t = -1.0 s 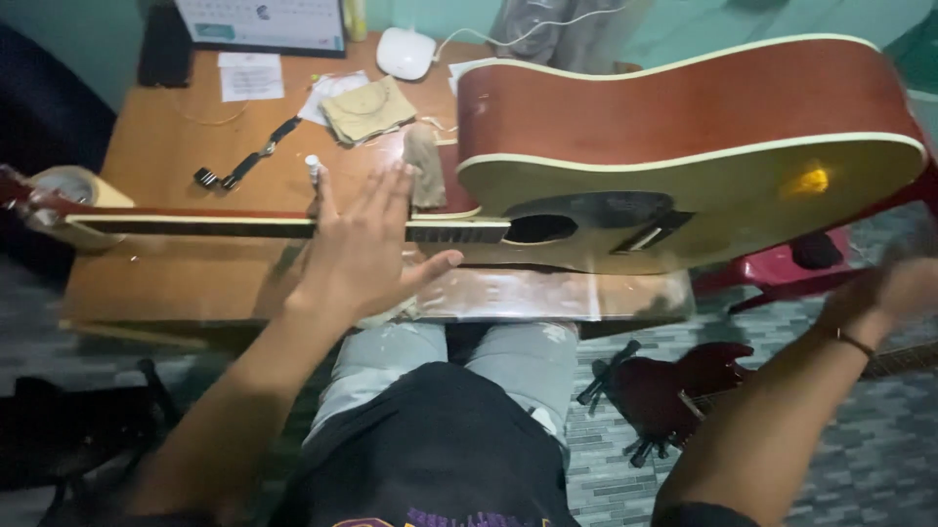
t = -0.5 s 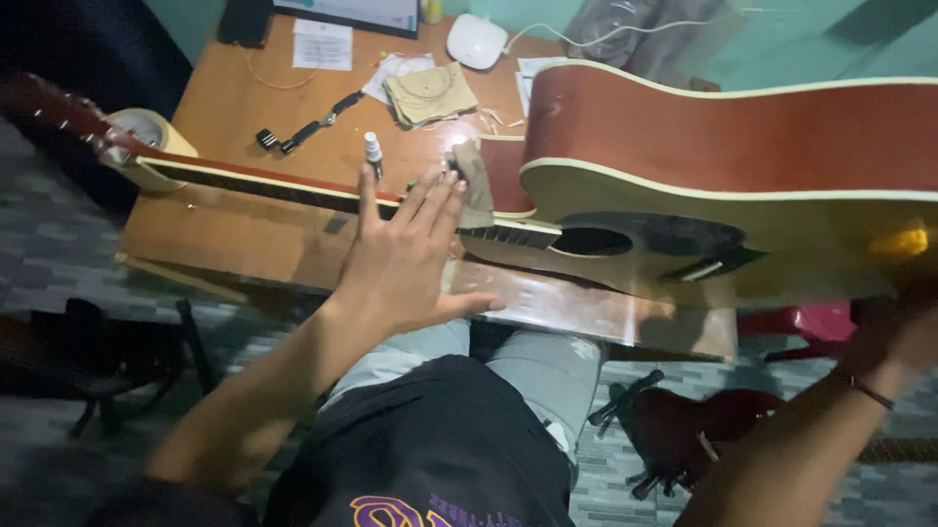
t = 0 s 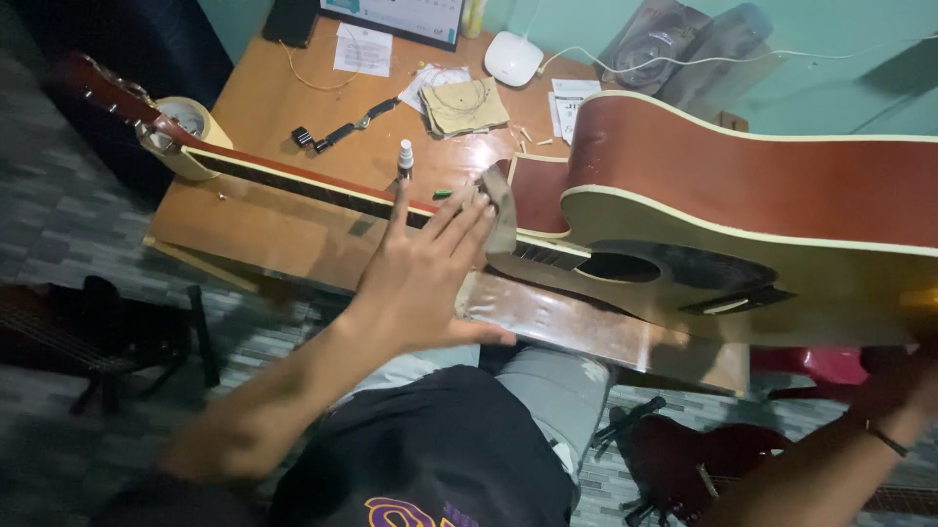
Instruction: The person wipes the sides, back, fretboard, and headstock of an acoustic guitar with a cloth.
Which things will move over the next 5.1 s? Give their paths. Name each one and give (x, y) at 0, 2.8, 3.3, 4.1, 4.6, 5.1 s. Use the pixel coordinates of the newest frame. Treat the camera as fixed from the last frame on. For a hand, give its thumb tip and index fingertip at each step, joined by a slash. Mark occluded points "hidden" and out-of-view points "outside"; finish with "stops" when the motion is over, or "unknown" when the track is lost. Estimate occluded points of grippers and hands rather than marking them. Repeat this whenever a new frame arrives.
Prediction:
grey-beige wiping cloth: (495, 209) (540, 182) (536, 180) (521, 207) (521, 196) (530, 129)
left hand: (515, 343)/(492, 208) (595, 352)/(561, 203) (606, 359)/(561, 206) (537, 304)/(551, 199) (510, 239)/(551, 175) (516, 192)/(549, 131)

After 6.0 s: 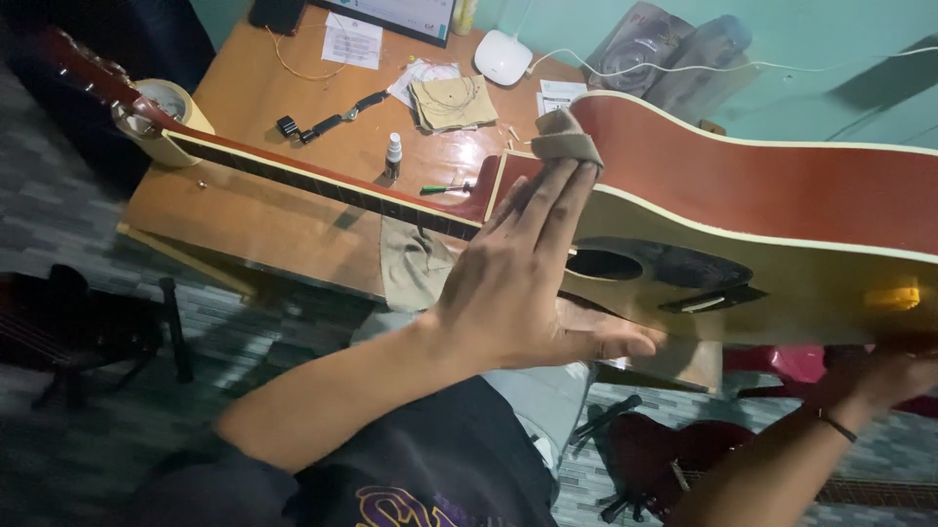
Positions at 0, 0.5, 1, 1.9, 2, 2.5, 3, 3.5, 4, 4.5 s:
acoustic guitar with red-brown sides: (682, 227) (683, 228) (684, 226) (688, 225) (690, 226) (689, 224) (701, 218) (618, 192) (634, 199) (647, 201)
grey-beige wiping cloth: (566, 143) (610, 112) (614, 86) (635, 150) (636, 147) (659, 152) (656, 172) (648, 105) (676, 127) (699, 141)
left hand: (638, 352)/(587, 166) (718, 311)/(638, 115) (730, 252)/(638, 87) (716, 377)/(676, 183) (719, 375)/(678, 181) (733, 382)/(694, 187) (566, 231)/(576, 44) (585, 206)/(584, 28) (594, 208)/(579, 25) (586, 205)/(579, 16)
right hand: outside/(927, 288) outside outside outside outside outside (837, 275)/(837, 195) (542, 155)/(615, 74) (566, 189)/(660, 113) (579, 213)/(674, 133)

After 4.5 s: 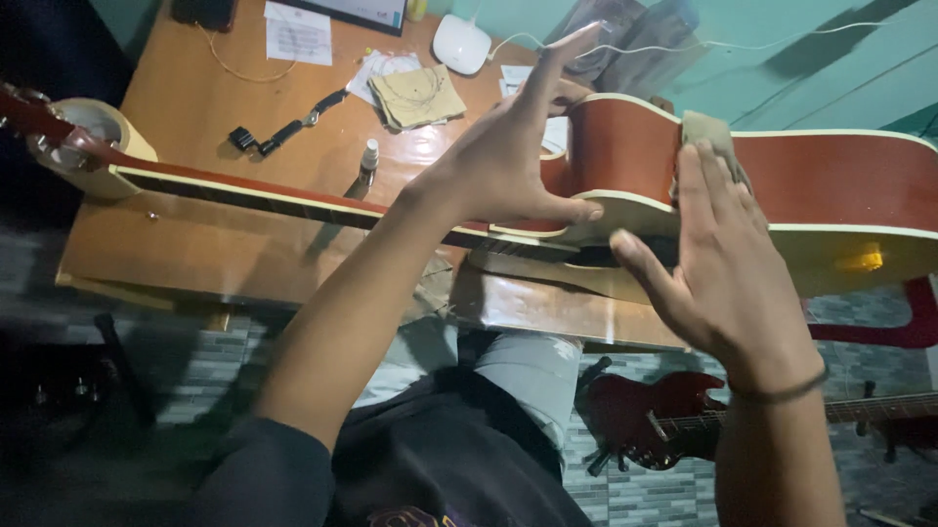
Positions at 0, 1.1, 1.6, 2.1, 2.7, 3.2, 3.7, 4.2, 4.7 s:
acoustic guitar with red-brown sides: (667, 212) (684, 212) (690, 214) (697, 211) (713, 217) stops
grey-beige wiping cloth: (708, 149) (629, 177) (650, 139) (676, 127) (749, 129) (889, 139) (809, 181) (753, 158) (890, 151)
left hand: (602, 216)/(591, 32) (592, 215)/(583, 15) (591, 210)/(590, 16) (602, 212)/(601, 16) (603, 214)/(632, 92) (601, 213)/(619, 95) (596, 213)/(612, 89) (599, 219)/(623, 99) (598, 212)/(621, 95)
right hand: (612, 233)/(683, 142) (632, 272)/(655, 145) (558, 241)/(615, 111) (593, 216)/(643, 92) (641, 216)/(718, 113) (784, 194)/(858, 130) (704, 260)/(815, 173) (638, 176)/(698, 106) (785, 208)/(894, 136)

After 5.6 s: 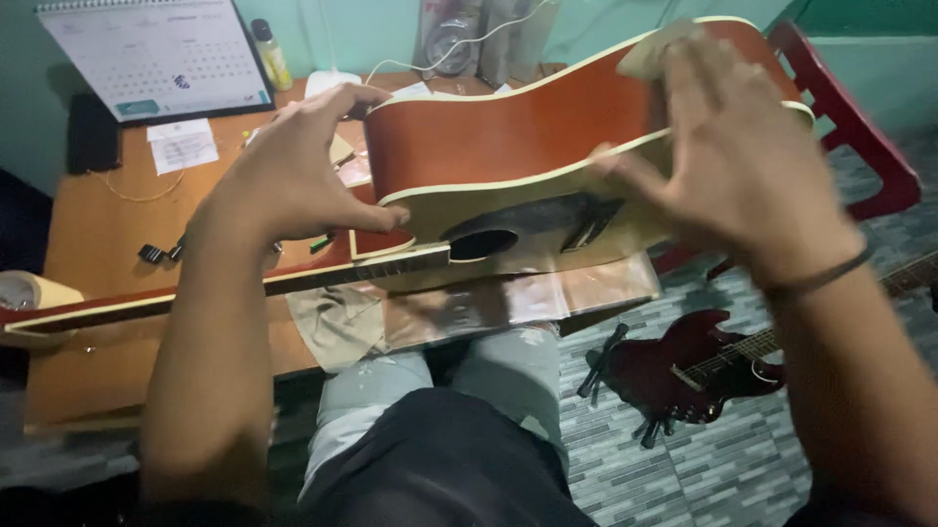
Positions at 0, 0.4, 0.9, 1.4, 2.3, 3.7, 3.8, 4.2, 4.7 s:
acoustic guitar with red-brown sides: (528, 181) (530, 183) (524, 179) (553, 176) (569, 170) (652, 156) (651, 155) (647, 160) (655, 156)
grey-beige wiping cloth: (663, 59) (731, 48) (645, 74) (789, 17) (790, 15) (859, 50) (854, 79) (844, 55) (810, 89)
left hand: (402, 222)/(390, 108) (575, 220)/(526, 51) (543, 175)/(555, 93) (583, 202)/(569, 69) (590, 200)/(569, 60) (709, 161)/(667, 29) (704, 163)/(665, 37) (685, 160)/(667, 41) (694, 160)/(663, 45)
right hand: (586, 148)/(642, 81) (695, 106)/(738, 17) (543, 197)/(587, 76) (796, 35)/(746, 26) (800, 43)/outside (878, 167)/(814, 61) (909, 182)/(818, 99) (913, 87)/(797, 38) (869, 133)/(783, 92)

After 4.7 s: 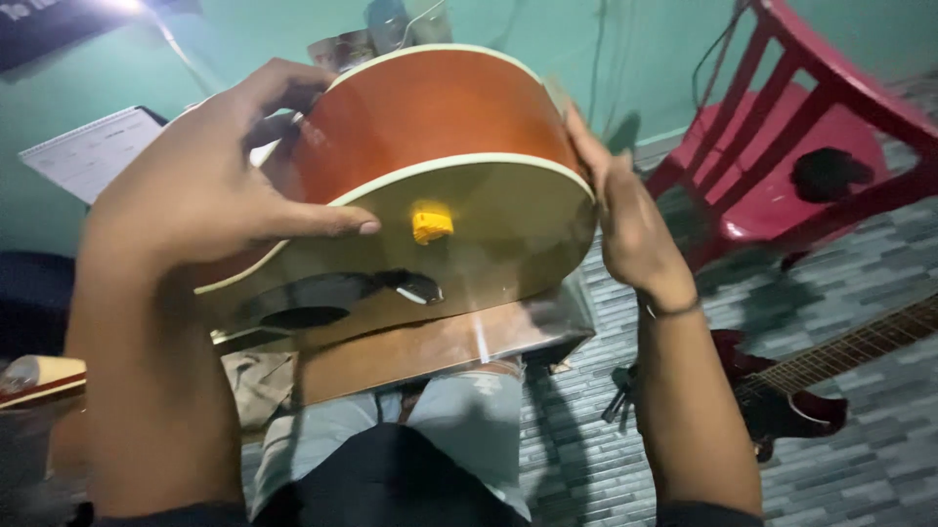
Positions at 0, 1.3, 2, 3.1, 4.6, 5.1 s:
acoustic guitar with red-brown sides: (337, 234) (381, 216) (377, 227) (418, 216) (396, 234) (386, 235)
grey-beige wiping cloth: (558, 100) (600, 130) (590, 115) (584, 219) (576, 187) (552, 153)
left hand: (376, 233)/(339, 95) (353, 238)/(341, 108) (358, 242)/(337, 108) (400, 210)/(376, 82) (419, 207)/(388, 72) (445, 205)/(386, 75)
right hand: (618, 156)/(564, 97) (659, 210)/(593, 135) (641, 216)/(582, 119) (634, 258)/(576, 223) (652, 223)/(563, 195) (628, 221)/(531, 217)

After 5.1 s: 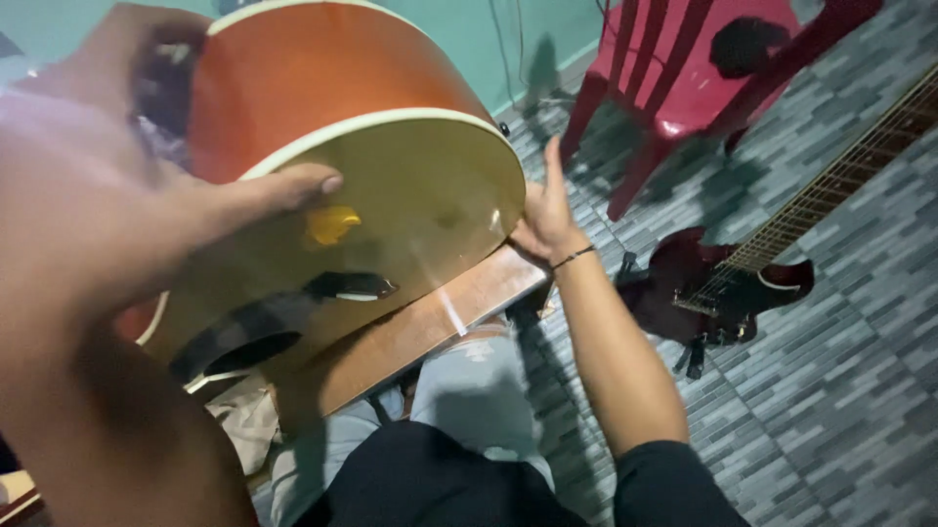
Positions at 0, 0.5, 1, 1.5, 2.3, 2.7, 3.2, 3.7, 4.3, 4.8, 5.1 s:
acoustic guitar with red-brown sides: (286, 234) (212, 278) (166, 308) (141, 316) (100, 367) (113, 356) (78, 372) (68, 382) (9, 415) outside outside
grey-beige wiping cloth: (445, 89) (339, 13) outside (33, 98) outside outside outside outside outside outside outside
left hand: (338, 181)/(214, 47) (335, 170)/outside (293, 225)/(44, 39) (223, 302)/(0, 133) (104, 403)/outside (70, 412)/outside (42, 421)/outside (62, 405)/outside (57, 413)/outside (6, 435)/outside outside
right hand: (557, 143)/(460, 169) (418, 21)/(373, 20) (276, 31)/outside (23, 156)/(116, 65) outside/(27, 108) (33, 451)/(38, 291) outside/(15, 273) outside outside outside outside

